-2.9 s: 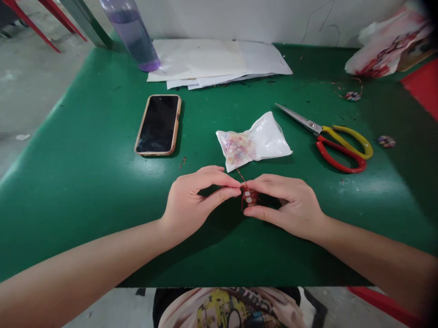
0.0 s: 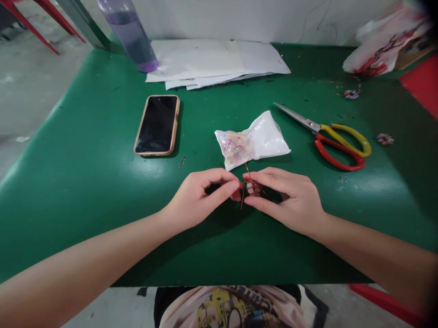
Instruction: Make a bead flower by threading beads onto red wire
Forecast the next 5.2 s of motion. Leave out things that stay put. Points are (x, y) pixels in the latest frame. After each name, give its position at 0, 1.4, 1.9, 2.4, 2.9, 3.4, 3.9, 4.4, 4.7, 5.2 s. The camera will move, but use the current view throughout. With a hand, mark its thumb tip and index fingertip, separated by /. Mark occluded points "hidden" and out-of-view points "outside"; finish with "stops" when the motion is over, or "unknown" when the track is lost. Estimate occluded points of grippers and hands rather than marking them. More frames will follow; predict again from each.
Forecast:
bead flower on red wire: (251, 188) (247, 197) (247, 197) (244, 198) (244, 195) (251, 186) (253, 195) (249, 189) stops
left hand: (238, 186)/(241, 191) (241, 195)/(238, 201) (241, 193)/(239, 205) (240, 191)/(237, 210) (240, 184)/(241, 206) (245, 192)/(252, 189) (252, 208)/(251, 186) (244, 190)/(254, 185) (241, 187)/(258, 184) (244, 189)/(263, 202)
right hand: (248, 199)/(242, 180) (243, 211)/(238, 190) (244, 207)/(239, 186) (243, 208)/(238, 187) (242, 207)/(235, 188) (247, 200)/(242, 176) (243, 217)/(247, 187) (263, 179)/(253, 181) (264, 179)/(262, 172) (263, 184)/(262, 181)

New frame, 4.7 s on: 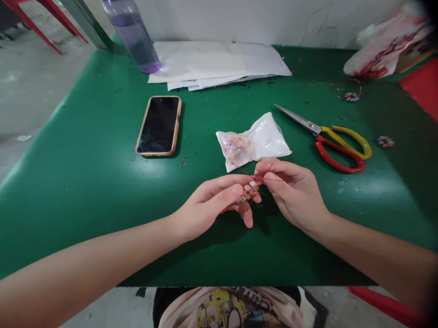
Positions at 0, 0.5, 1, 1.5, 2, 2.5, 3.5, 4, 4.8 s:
bead flower on red wire: (250, 190) (250, 188) (248, 191) (246, 195) (246, 197) (246, 200) stops
left hand: (242, 188)/(259, 185) (245, 190)/(264, 203) (246, 192)/(255, 204) (247, 196)/(256, 208) (248, 198)/(254, 208) (248, 203)/(253, 215) (250, 203)/(251, 218) (251, 206)/(253, 218) (249, 206)/(253, 215)
right hand: (265, 180)/(263, 173) (264, 185)/(264, 182) (260, 194)/(258, 185) (260, 197)/(255, 199) (260, 204)/(263, 188) (260, 209)/(269, 193) (260, 208)/(265, 188) (258, 213)/(269, 202) (259, 210)/(264, 202)

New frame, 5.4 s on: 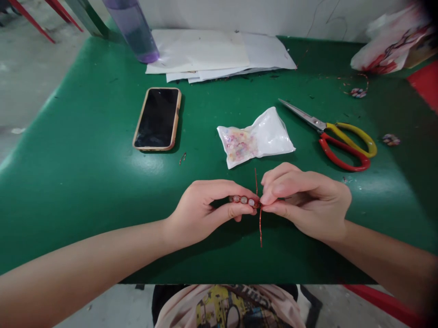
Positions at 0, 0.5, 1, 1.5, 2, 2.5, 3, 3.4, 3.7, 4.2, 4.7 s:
left hand: (251, 208)/(258, 206) (253, 213)/(259, 211) (253, 213)/(260, 211) (255, 218)/(263, 214) (251, 203)/(258, 201) (250, 202)/(256, 198) (248, 200)/(256, 197) (249, 203)/(257, 196) (248, 201)/(255, 191) (246, 202)/(262, 193) (250, 204)/(268, 197)
right hand: (264, 209)/(272, 201) (263, 211)/(271, 198) (264, 212)/(271, 192) (264, 213)/(258, 189) (270, 200)/(265, 187) (253, 211)/(262, 200) (255, 208)/(261, 197) (262, 206)/(266, 195) (261, 202)/(267, 199) (263, 198)/(272, 200) (267, 201)/(270, 210)

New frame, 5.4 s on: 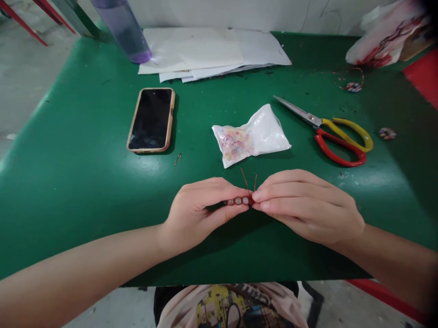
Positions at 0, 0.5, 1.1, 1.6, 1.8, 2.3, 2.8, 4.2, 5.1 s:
bead flower on red wire: (242, 200) (241, 200) (240, 198) (241, 202) (241, 205) (242, 208) (238, 190) (242, 181) (242, 185)
left hand: (244, 206)/(256, 203) (247, 208)/(254, 205) (247, 206)/(254, 202) (246, 213)/(246, 204) (244, 213)/(245, 205) (244, 215)/(248, 211) (241, 199)/(240, 191) (241, 198)/(245, 191) (244, 200)/(251, 190)
right hand: (260, 206)/(258, 219) (262, 202)/(254, 216) (264, 196)/(265, 199) (259, 205)/(257, 202) (255, 208)/(256, 201) (253, 210)/(256, 206) (246, 203)/(256, 198) (257, 198)/(265, 209) (247, 194)/(241, 190)

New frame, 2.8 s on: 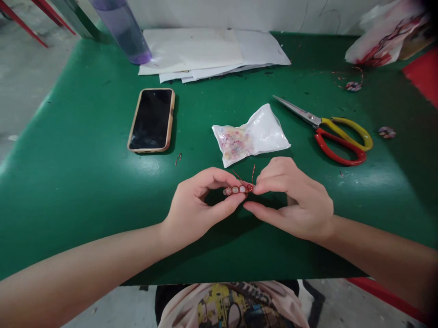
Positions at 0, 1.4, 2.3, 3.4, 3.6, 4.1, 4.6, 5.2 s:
bead flower on red wire: (239, 190) (242, 180) (243, 184) (248, 189) (249, 190) (250, 195) stops
left hand: (241, 198)/(240, 190) (242, 197)/(245, 189) (245, 198)/(251, 189) (241, 198)/(252, 203) (243, 198)/(251, 206) (246, 204)/(253, 207) stops
right hand: (247, 202)/(256, 197) (258, 197)/(265, 208) (247, 193)/(242, 189) (263, 178)/(264, 172) (265, 178)/(269, 173) (265, 180)/(267, 178) (263, 183)/(268, 180) (261, 182)/(264, 180)

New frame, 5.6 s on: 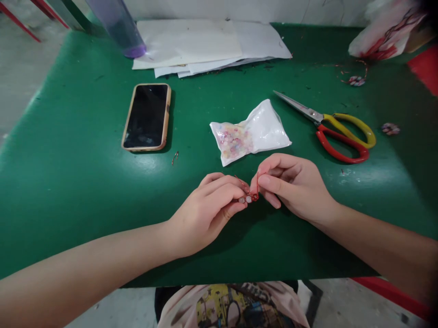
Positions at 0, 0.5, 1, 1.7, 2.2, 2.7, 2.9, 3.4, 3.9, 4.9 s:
left hand: (244, 205)/(248, 211) (244, 205)/(250, 210) (241, 201)/(246, 215) (241, 203)/(250, 214) (240, 203)/(249, 214) (244, 205)/(250, 215) (243, 204)/(252, 212) (242, 206)/(251, 209) (242, 204)/(249, 205) (240, 206)/(242, 194)
right hand: (259, 180)/(261, 178) (258, 181)/(258, 181) (260, 175)/(254, 162) (258, 198)/(244, 184) (261, 197)/(249, 183) (262, 193)/(249, 188) (262, 199)/(247, 186) (257, 204)/(251, 187) (256, 200)/(249, 194) (255, 194)/(251, 193)

